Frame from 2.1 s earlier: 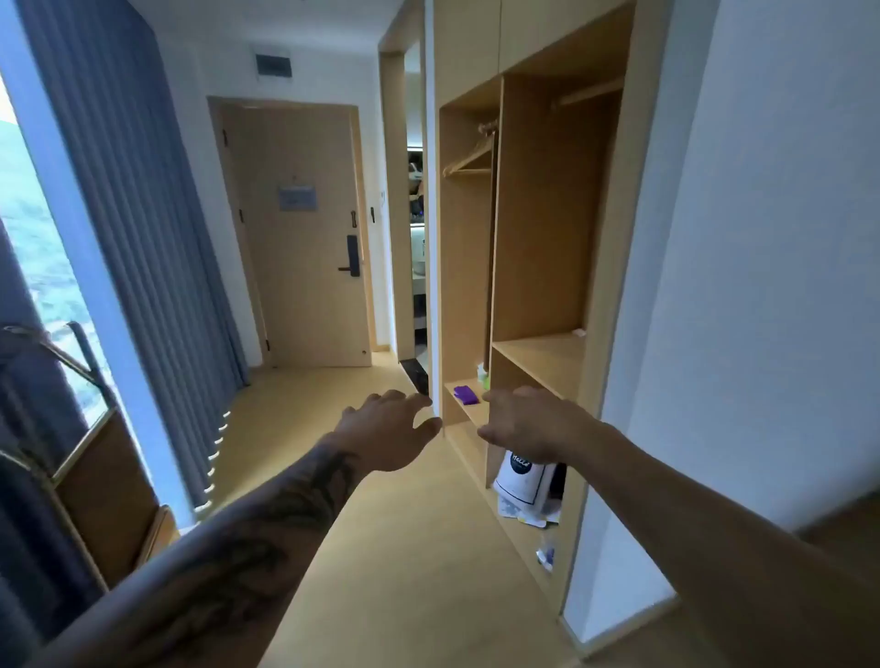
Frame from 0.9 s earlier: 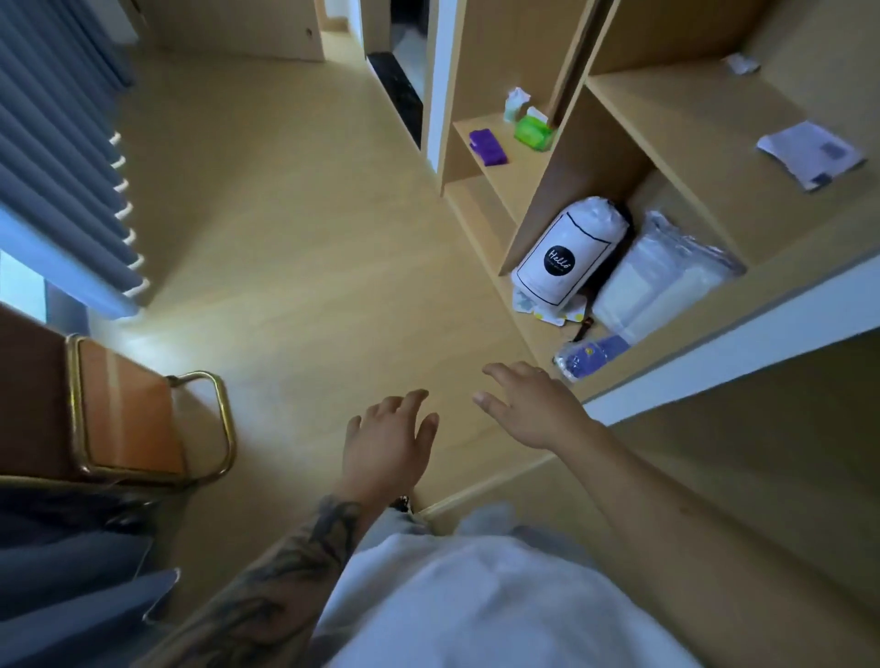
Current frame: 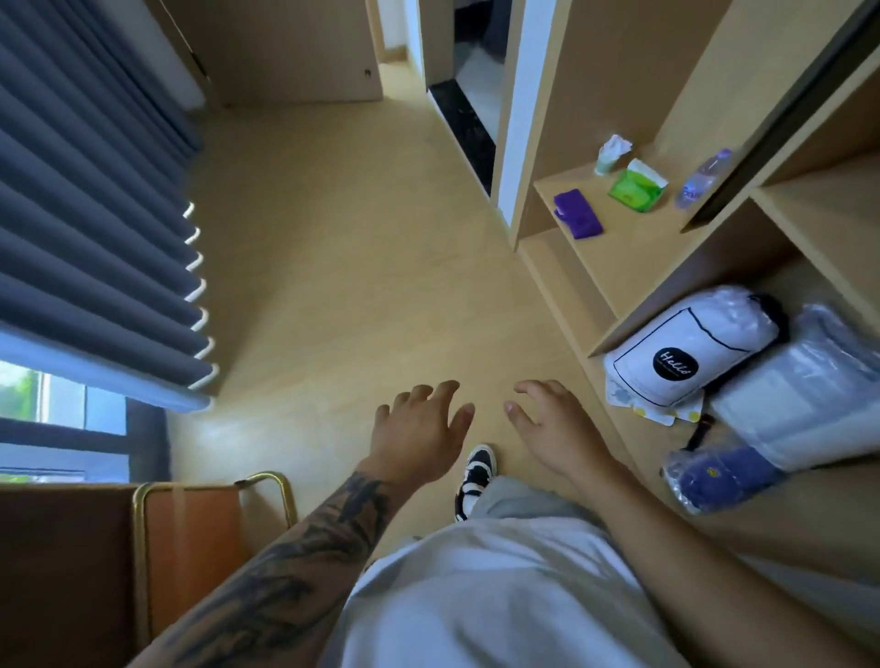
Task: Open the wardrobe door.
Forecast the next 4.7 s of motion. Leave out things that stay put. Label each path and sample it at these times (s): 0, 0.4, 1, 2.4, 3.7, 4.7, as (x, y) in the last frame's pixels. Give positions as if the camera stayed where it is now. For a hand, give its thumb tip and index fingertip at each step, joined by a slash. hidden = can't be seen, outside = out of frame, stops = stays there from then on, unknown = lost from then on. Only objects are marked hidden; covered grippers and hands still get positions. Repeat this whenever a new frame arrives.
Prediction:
full-length mirror door: (787, 117) (787, 117) (787, 117) outside outside outside
left hand: (468, 405)/(454, 383) (511, 231)/(504, 218) (603, 92)/(616, 93) outside outside outside
right hand: (510, 406)/(516, 390) (539, 253)/(549, 247) (627, 128)/(648, 135) outside outside outside

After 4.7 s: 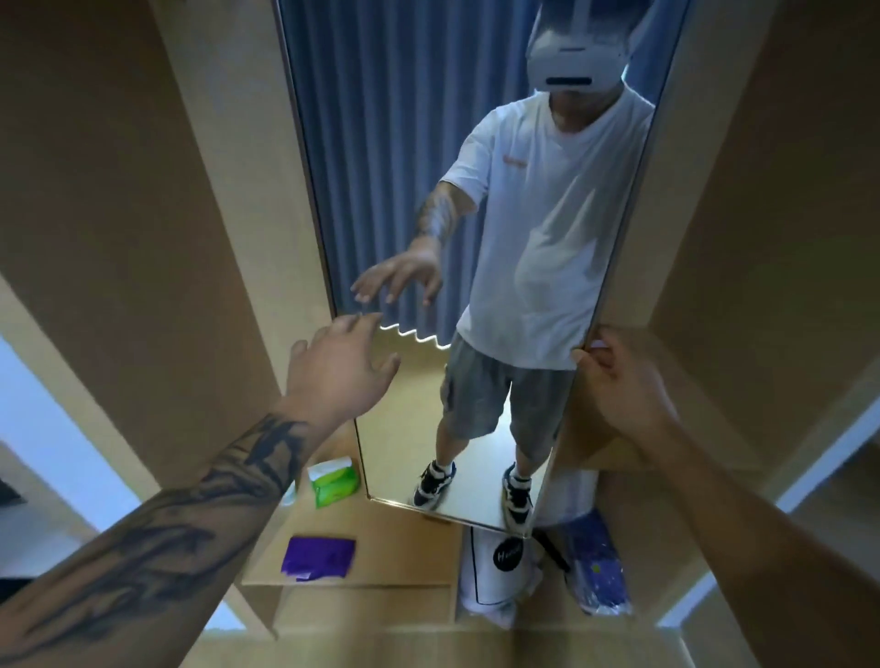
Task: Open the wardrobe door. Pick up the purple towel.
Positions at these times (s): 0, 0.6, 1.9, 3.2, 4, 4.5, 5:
full-length mirror door: (474, 241) (460, 220) (463, 225) (412, 535) stops
purple towel: (319, 556) (319, 556) (319, 556) (319, 556) (318, 553) (299, 556) (251, 534)
left hand: (398, 351)/(377, 311) (375, 362)/(350, 315) (368, 377)/(344, 329) (257, 555)/(256, 522) (312, 565)/(313, 548) (291, 546)/(303, 540) (253, 500)/(259, 506)
right hand: (578, 349)/(579, 343) (575, 334)/(578, 336) (567, 368)/(577, 351) (295, 563)/(314, 529) (329, 582)/(336, 558) (315, 559)/(320, 553) (273, 541)/(278, 534)

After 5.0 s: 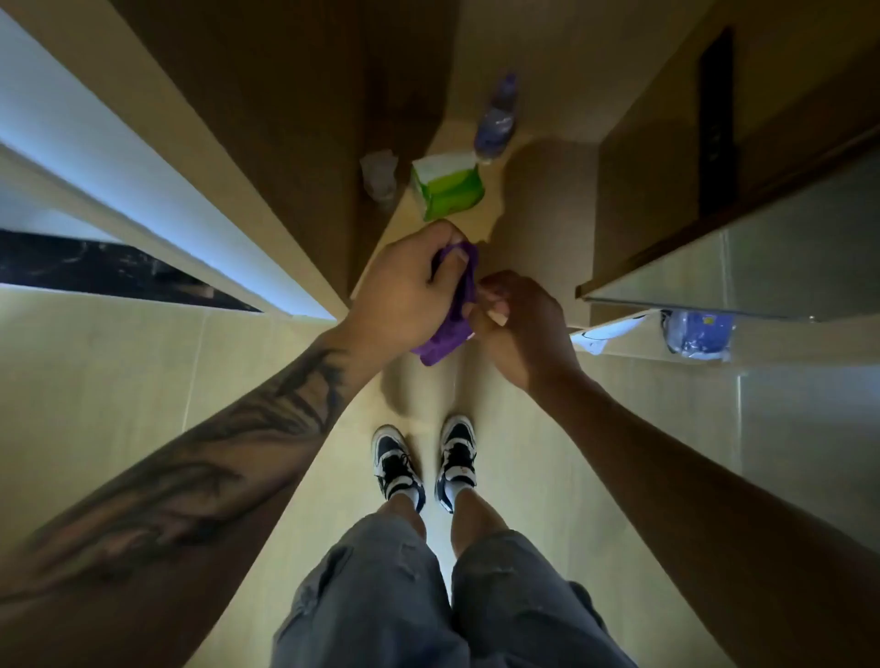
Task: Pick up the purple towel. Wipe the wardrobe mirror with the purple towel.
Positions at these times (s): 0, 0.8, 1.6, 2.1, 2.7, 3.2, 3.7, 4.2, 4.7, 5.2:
purple towel: (452, 306) outside hidden hidden hidden hidden hidden hidden hidden hidden
right hand: (473, 310)/(475, 299) outside unknown

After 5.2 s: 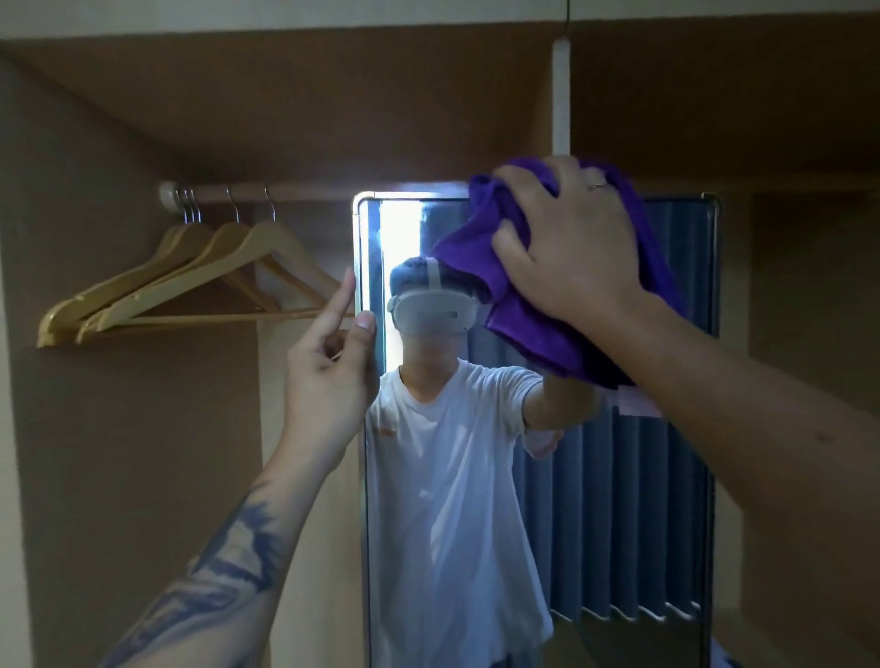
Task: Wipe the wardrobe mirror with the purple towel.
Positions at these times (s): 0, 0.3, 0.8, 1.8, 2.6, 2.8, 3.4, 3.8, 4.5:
purple towel: (550, 275) (429, 265) (545, 270) (432, 252) (405, 246) (421, 262) (419, 249) (488, 268) (516, 268)
left hand: (366, 312)/(346, 267) (369, 323)/(351, 274) (374, 326)/(353, 274) (379, 352)/(352, 308) (378, 359)/(343, 317) (374, 358)/(348, 320) (376, 358)/(353, 325) (378, 364)/(351, 321) (374, 366)/(350, 326)
right hand: (505, 216)/(509, 166) (376, 210)/(394, 176) (492, 186)/(504, 163) (335, 217)/(343, 185) (315, 258)/(319, 246) (338, 195)/(357, 175) (333, 254)/(337, 237) (434, 171)/(455, 159) (452, 188)/(469, 162)

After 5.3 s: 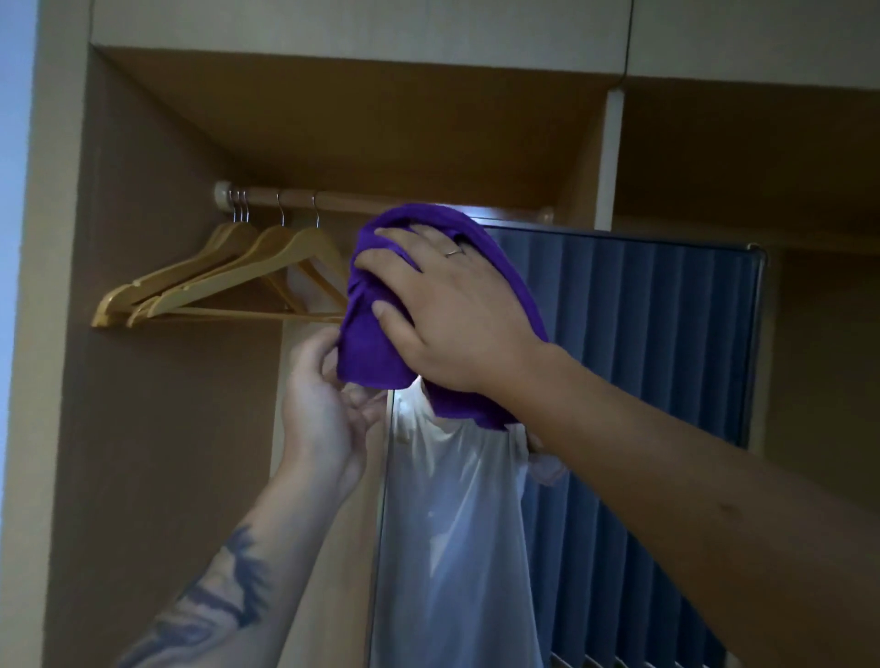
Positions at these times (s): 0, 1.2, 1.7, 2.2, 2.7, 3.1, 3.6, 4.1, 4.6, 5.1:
full-length mirror door: (564, 482) (569, 461) (563, 471) (561, 470) (564, 478) (566, 474) (568, 475) (566, 477) (560, 480) (562, 486)
purple towel: (433, 310) (411, 316) (413, 376) (411, 398) (404, 450) (419, 441) (417, 401) (401, 427) (408, 386) (395, 417)
left hand: (346, 332)/(361, 322) (392, 223)/(403, 207) (395, 225)/(406, 227) (397, 255)/(414, 270) (387, 317)/(410, 328) (387, 309)/(416, 321) (399, 261)/(409, 257) (405, 301)/(399, 290) (406, 252)/(403, 246) (403, 286)/(403, 285)
right hand: (381, 303)/(367, 255) (476, 230)/(479, 226) (473, 229)/(480, 211) (474, 232)/(480, 209) (475, 233)/(482, 212) (475, 239)/(482, 208) (475, 250)/(487, 209) (471, 257)/(485, 211) stops

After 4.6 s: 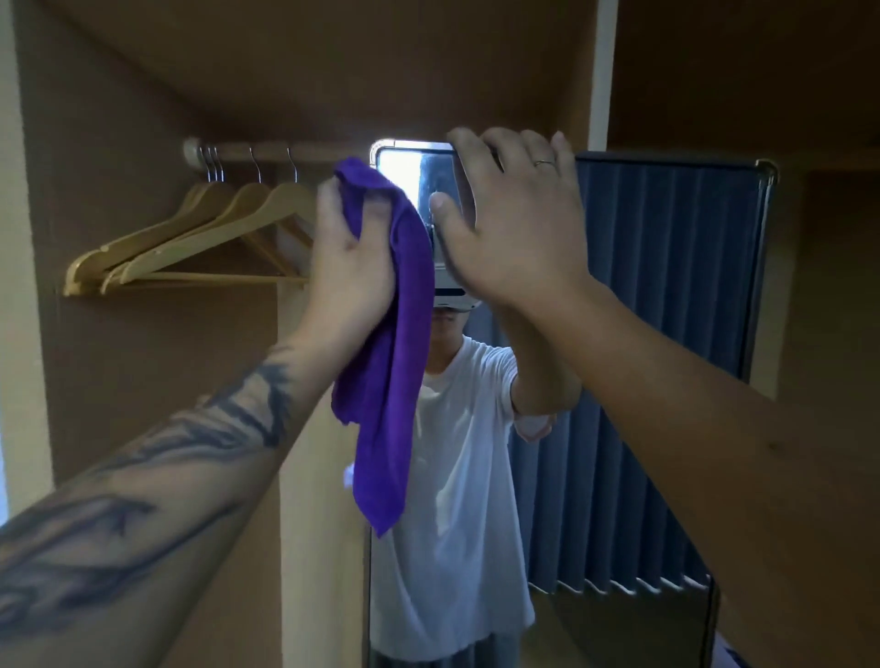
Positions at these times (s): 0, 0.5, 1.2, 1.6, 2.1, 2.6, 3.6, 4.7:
full-length mirror door: (553, 427) (556, 433) (558, 431) (557, 440) (557, 441) (551, 444) (557, 447) (562, 442)
purple towel: (389, 337) (377, 370) (396, 354) (381, 465) (390, 512) (392, 527) (395, 582) (397, 593)
left hand: (374, 189)/(373, 185) (374, 229)/(376, 228) (371, 209)/(378, 208) (370, 330)/(383, 325) (372, 393)/(385, 386) (371, 415)/(385, 415) (374, 468)/(393, 468) (375, 477)/(395, 486)
right hand: (445, 191)/(463, 135) (444, 192)/(460, 137) (443, 194)/(459, 133) (442, 197)/(459, 128) (451, 393)/(470, 323) (452, 389)/(471, 323) (449, 466)/(472, 403) (448, 465)/(473, 402)

